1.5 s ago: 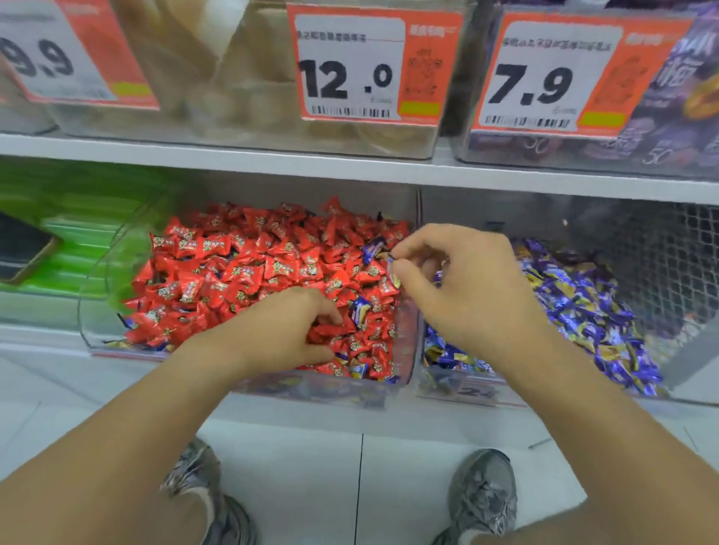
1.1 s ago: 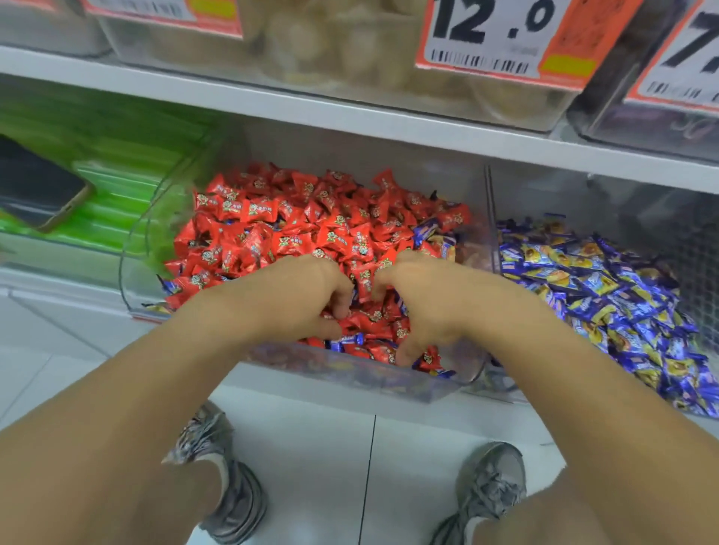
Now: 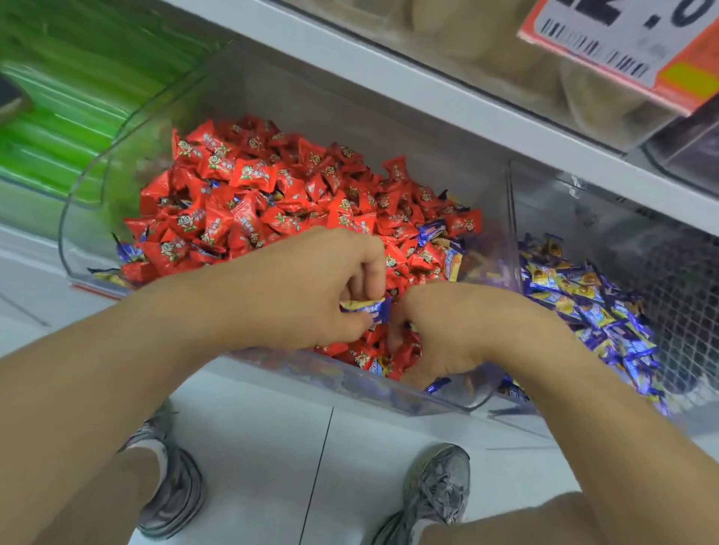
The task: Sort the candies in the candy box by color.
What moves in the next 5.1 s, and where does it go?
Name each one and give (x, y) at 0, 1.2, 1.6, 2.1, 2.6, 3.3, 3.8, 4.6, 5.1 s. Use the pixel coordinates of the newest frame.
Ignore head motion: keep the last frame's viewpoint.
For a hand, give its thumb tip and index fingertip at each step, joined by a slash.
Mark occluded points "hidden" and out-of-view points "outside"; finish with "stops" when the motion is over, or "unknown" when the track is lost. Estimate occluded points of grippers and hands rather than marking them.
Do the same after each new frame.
bunch of blue and gold wrapped candies: (365, 308) (350, 341) (359, 348) (369, 357) (346, 322) (379, 288) (394, 275) hidden hidden
bunch of blue and gold wrapped candies: hidden (399, 357) (406, 362) (403, 367) (408, 323) (450, 264) (544, 296) hidden hidden
left hand: (368, 313)/(378, 298) (373, 359)/(386, 357) (372, 368)/(366, 366) (378, 376)/(381, 378) (368, 365)/(362, 365) (391, 294)/(390, 305) (410, 277)/(403, 285) (584, 351)/(577, 274) (636, 366)/(650, 299)
right hand: (397, 389)/(398, 353) (426, 396)/(369, 362) (422, 393)/(376, 367) (417, 393)/(398, 369) (421, 325)/(429, 323) (447, 262)/(442, 261) (555, 295)/(572, 306) (592, 347)/(590, 301) (640, 336)/(642, 297)

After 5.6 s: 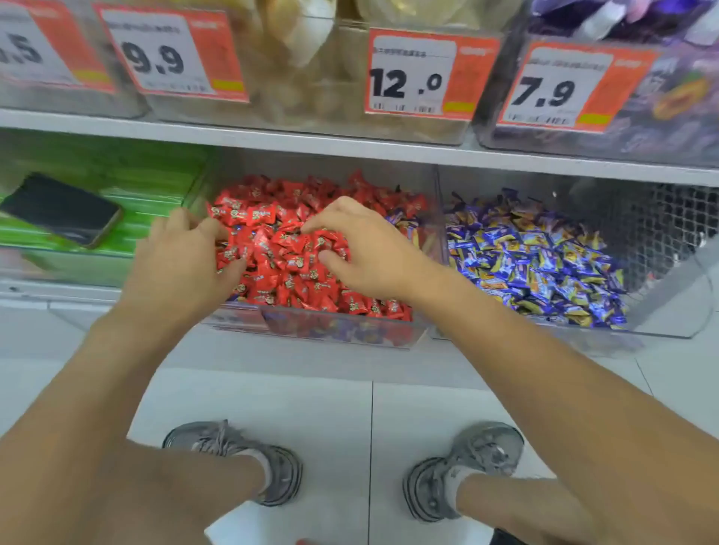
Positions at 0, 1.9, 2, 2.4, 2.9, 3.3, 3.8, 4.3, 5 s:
bunch of blue and gold wrapped candies: hidden hidden hidden hidden hidden (284, 241) (296, 230) (327, 214) (306, 224)
bunch of blue and gold wrapped candies: hidden hidden hidden hidden hidden (353, 227) (373, 231) (379, 257) (379, 245)
left hand: (241, 261)/(219, 243) (274, 297)/(254, 268) (278, 292)/(256, 248) (302, 297)/(300, 234) (286, 255)/(283, 259) (285, 228)/(289, 223) (320, 231)/(301, 237) (332, 212)/(337, 206) (323, 224)/(312, 223)

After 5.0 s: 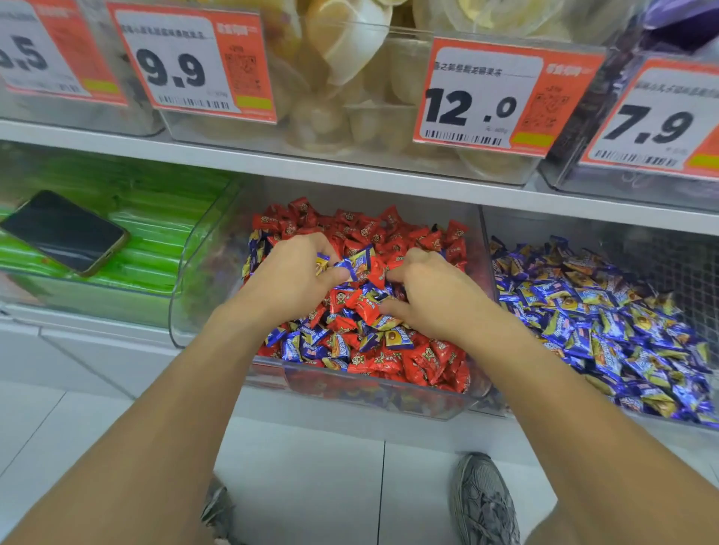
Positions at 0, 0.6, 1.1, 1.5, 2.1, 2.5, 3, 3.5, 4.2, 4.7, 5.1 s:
bunch of blue and gold wrapped candies: (327, 264) (349, 272) (372, 300) (349, 276) (339, 266) (403, 265) hidden hidden hidden hidden hidden
bunch of blue and gold wrapped candies: (412, 294) (413, 282) (408, 293) (405, 301) (403, 306) (459, 252) hidden hidden hidden hidden hidden
bunch of blue and gold wrapped candies: hidden hidden hidden hidden hidden hidden hidden hidden (315, 266) (303, 271) (316, 311)
bunch of blue and gold wrapped candies: hidden hidden hidden hidden hidden hidden hidden hidden hidden (379, 267) (365, 300)
left hand: (346, 266)/(334, 263) (375, 265)/(363, 275) (368, 317)/(380, 281) (369, 285)/(357, 272) (361, 264)/(355, 262) (421, 253)/(416, 262) (604, 329)/(631, 274) (395, 312)/(369, 279) (311, 270)/(307, 270) (292, 278)/(315, 270) (334, 333)/(319, 295)
right hand: (377, 304)/(388, 277) (406, 272)/(402, 273) (403, 298)/(398, 289) (384, 318)/(384, 287) (403, 311)/(398, 301) (450, 256)/(443, 243) (654, 281)/(637, 273) (520, 280)/(499, 262) (372, 329)/(342, 273) (367, 284)/(369, 267) (361, 312)/(349, 292)

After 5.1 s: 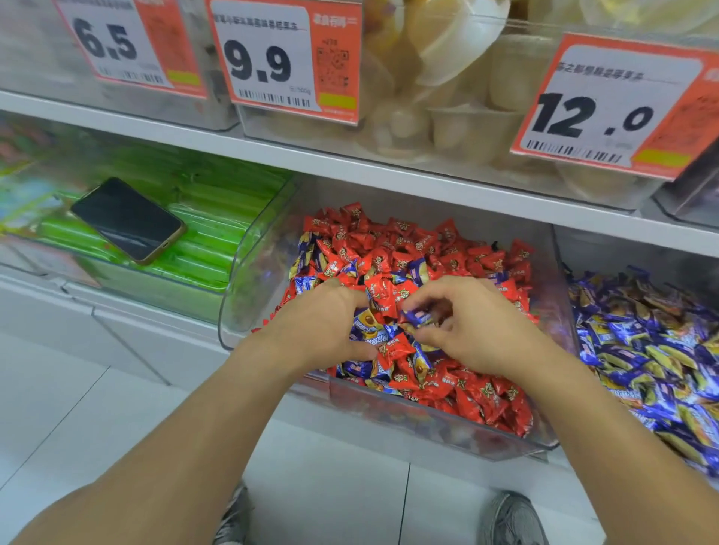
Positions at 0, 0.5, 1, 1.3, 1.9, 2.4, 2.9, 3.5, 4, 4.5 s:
bunch of blue and gold wrapped candies: (364, 324) (351, 310) (386, 282) (465, 306) hidden hidden hidden hidden hidden hidden
bunch of blue and gold wrapped candies: (419, 319) (430, 306) (452, 293) (523, 299) hidden hidden hidden hidden hidden hidden
bunch of blue and gold wrapped candies: hidden hidden hidden hidden hidden hidden (363, 337) (329, 307) (330, 299) (342, 261)
bunch of blue and gold wrapped candies: hidden hidden hidden hidden hidden hidden (414, 339) (404, 362) (420, 315) (441, 300)
left hand: (382, 351)/(368, 307) (365, 314)/(352, 284) (403, 285)/(396, 286) (503, 317)/(498, 316) (666, 316)/(654, 279) (409, 377)/(420, 326) (359, 350)/(367, 322) (330, 314)/(332, 307) (341, 302)/(322, 302) (349, 273)/(348, 272)
right hand: (413, 331)/(402, 308) (416, 320)/(406, 301) (456, 292)/(441, 276) (488, 286)/(473, 285) outside (462, 343)/(456, 326) (420, 345)/(404, 329) (386, 384)/(381, 362) (401, 329)/(406, 317) (424, 305)/(450, 310)

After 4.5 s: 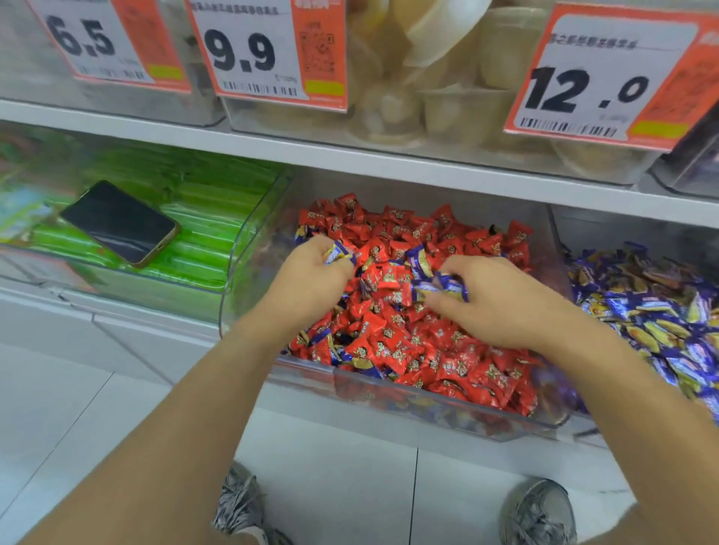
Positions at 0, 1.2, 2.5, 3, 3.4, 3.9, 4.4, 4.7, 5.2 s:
bunch of blue and gold wrapped candies: (339, 253) (399, 259) hidden hidden hidden hidden hidden hidden hidden
bunch of blue and gold wrapped candies: (440, 287) (468, 252) hidden hidden hidden hidden hidden hidden hidden
bunch of blue and gold wrapped candies: hidden hidden hidden hidden hidden (426, 307) (388, 289) (389, 285) (411, 273)
bunch of blue and gold wrapped candies: hidden hidden hidden (468, 284) (470, 285) (467, 289) (451, 264) (456, 286) (448, 282)
left hand: (347, 264)/(346, 264) (413, 261)/(416, 255) (454, 291)/(437, 260) (365, 300)/(384, 292) (419, 289)/(411, 279) (421, 316)/(429, 278) (400, 278)/(393, 273) (395, 281)/(391, 279) (426, 270)/(423, 266)
right hand: (424, 292)/(450, 296) (447, 264)/(452, 248) (616, 278)/(597, 267) (456, 298)/(458, 266) (464, 317)/(451, 264) (462, 309)/(452, 269) (444, 280)/(432, 262) (458, 307)/(435, 286) (442, 295)/(427, 268)

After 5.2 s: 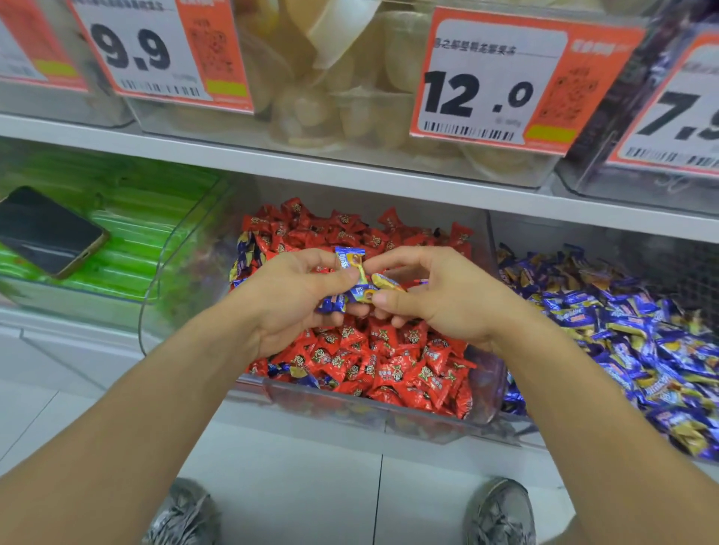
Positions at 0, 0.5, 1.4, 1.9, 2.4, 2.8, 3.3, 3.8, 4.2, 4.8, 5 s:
bunch of blue and gold wrapped candies: (346, 278) (421, 257) hidden hidden hidden hidden hidden hidden hidden hidden hidden
bunch of blue and gold wrapped candies: (382, 287) (456, 269) hidden hidden hidden hidden hidden hidden hidden hidden hidden
bunch of blue and gold wrapped candies: hidden hidden hidden (302, 274) (352, 289) (390, 300) (275, 261) hidden hidden hidden hidden
blue and gold wrapped candy: hidden hidden hidden hidden (421, 290) (420, 289) (401, 264) hidden hidden hidden hidden
left hand: (359, 274)/(360, 271) (429, 260)/(438, 255) (336, 294)/(334, 276) (307, 277)/(306, 265) (378, 293)/(380, 277) (401, 312)/(401, 279) (290, 272)/(285, 255) (258, 316)/(232, 304) (254, 338)/(252, 310) (214, 302)/(249, 299) (261, 296)/(257, 300)
right hand: (375, 300)/(362, 272) (433, 277)/(426, 229) (442, 279)/(427, 267) (386, 285)/(382, 279) (436, 263)/(422, 263) (416, 304)/(423, 288) (367, 263)/(375, 276) (261, 300)/(260, 263) (337, 288)/(319, 291) (262, 323)/(290, 309) (273, 305)/(271, 299)

